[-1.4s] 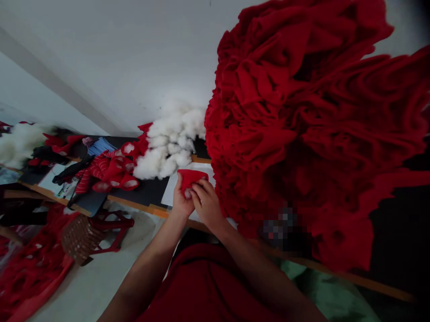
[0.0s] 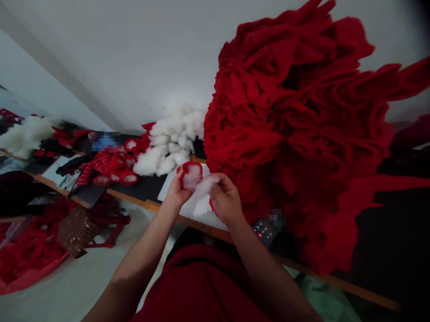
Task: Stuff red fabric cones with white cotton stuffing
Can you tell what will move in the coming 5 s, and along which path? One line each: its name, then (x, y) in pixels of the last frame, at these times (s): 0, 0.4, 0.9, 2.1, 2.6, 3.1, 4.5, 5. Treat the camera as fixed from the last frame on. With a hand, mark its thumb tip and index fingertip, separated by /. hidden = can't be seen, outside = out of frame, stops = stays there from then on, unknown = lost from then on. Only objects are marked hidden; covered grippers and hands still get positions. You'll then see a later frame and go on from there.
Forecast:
red fabric cone: (190, 174) (196, 180) (196, 181) (200, 183) (199, 186) (198, 189) (198, 188) (146, 185)
right hand: (206, 183)/(206, 181) (205, 184)/(199, 183) (204, 181)/(199, 181) (207, 184)/(207, 178) (207, 190)/(206, 180) (206, 191)/(205, 183) (200, 201)/(199, 190) (206, 213)/(203, 211)

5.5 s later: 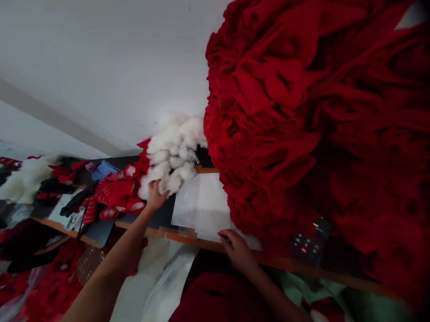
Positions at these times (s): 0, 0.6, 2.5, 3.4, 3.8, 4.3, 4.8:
red fabric cone: hidden hidden hidden (193, 204) (204, 214) (206, 219) (206, 219)
wad of white cotton stuffing: hidden (195, 190) (198, 180) (198, 180) (198, 180) (199, 179) hidden
right hand: (223, 237)/(217, 236) (230, 244)/(225, 243) (213, 207)/(213, 201) (210, 185)/(209, 174) (222, 227)/(214, 219) unknown

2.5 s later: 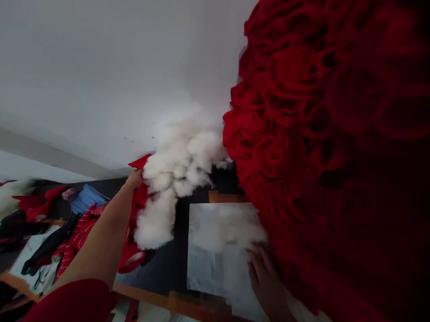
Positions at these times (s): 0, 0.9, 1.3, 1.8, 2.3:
red fabric cone: hidden (231, 278) (246, 285) (253, 296) (253, 296)
wad of white cotton stuffing: (225, 231) (225, 231) (225, 231) (226, 221) hidden
left hand: (147, 174)/(145, 170) (226, 314)/(229, 308) (267, 319)/(266, 299) (244, 231)/(232, 219) unknown
right hand: (250, 262)/(246, 249) (246, 233)/(240, 213) (280, 309)/(260, 288) unknown

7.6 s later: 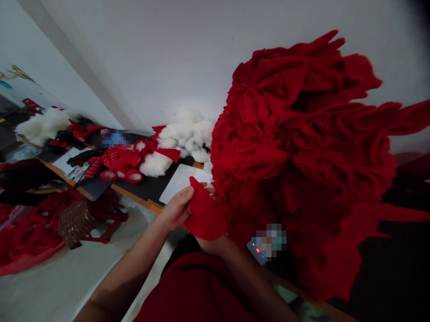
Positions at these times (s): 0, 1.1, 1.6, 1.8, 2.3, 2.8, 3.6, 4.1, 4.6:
red fabric cone: (204, 213) (206, 211) (209, 204) (206, 200) (202, 201) (189, 203) (177, 198) (187, 191) (187, 191)
wad of white cotton stuffing: hidden hidden hidden hidden hidden (205, 172) (200, 167) (205, 178) (219, 206)
left hand: (197, 187)/(206, 185) (208, 188)/(211, 192) (196, 177)/(201, 183) (195, 175)/(199, 181) (192, 175)/(200, 178) (179, 187)/(180, 189) (168, 180)/(171, 182) (205, 194)/(207, 187) (205, 167)/(202, 160)

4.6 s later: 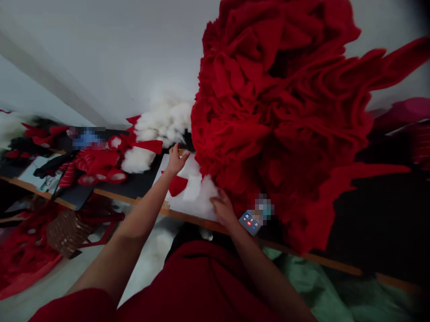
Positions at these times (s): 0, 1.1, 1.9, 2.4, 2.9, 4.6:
red fabric cone: (177, 185) (177, 185) (176, 183) (175, 183) (184, 186) (194, 201)
wad of white cotton stuffing: (207, 194) (203, 191) (196, 202) (196, 204) hidden hidden
small white cotton clump: (189, 165) (180, 163) stops
left hand: (188, 157)/(184, 149) (180, 152)/(168, 139) (181, 195)/(180, 186) (175, 189)/(176, 186) (189, 197)/(191, 195) (191, 193)/(192, 178)
right hand: (210, 199)/(212, 191) (208, 194)/(207, 186) (200, 202)/(197, 192) (199, 206)/(195, 195) (186, 199)/(182, 200) (181, 200)/(177, 185)

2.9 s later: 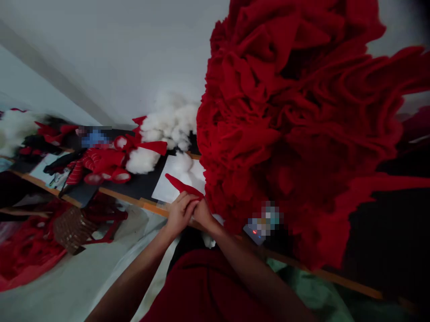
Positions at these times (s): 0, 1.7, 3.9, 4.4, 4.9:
red fabric cone: (186, 189) (197, 205) (187, 201) (184, 197) (188, 198)
left hand: (191, 201)/(194, 199) (194, 197)/(195, 182) (177, 186)/(186, 183) (174, 185)/(183, 185) (178, 187)/(187, 181)
right hand: (188, 202)/(184, 203) (183, 204)/(179, 188) (190, 214)/(180, 207) (196, 211)/(186, 202) (187, 211)/(179, 198)

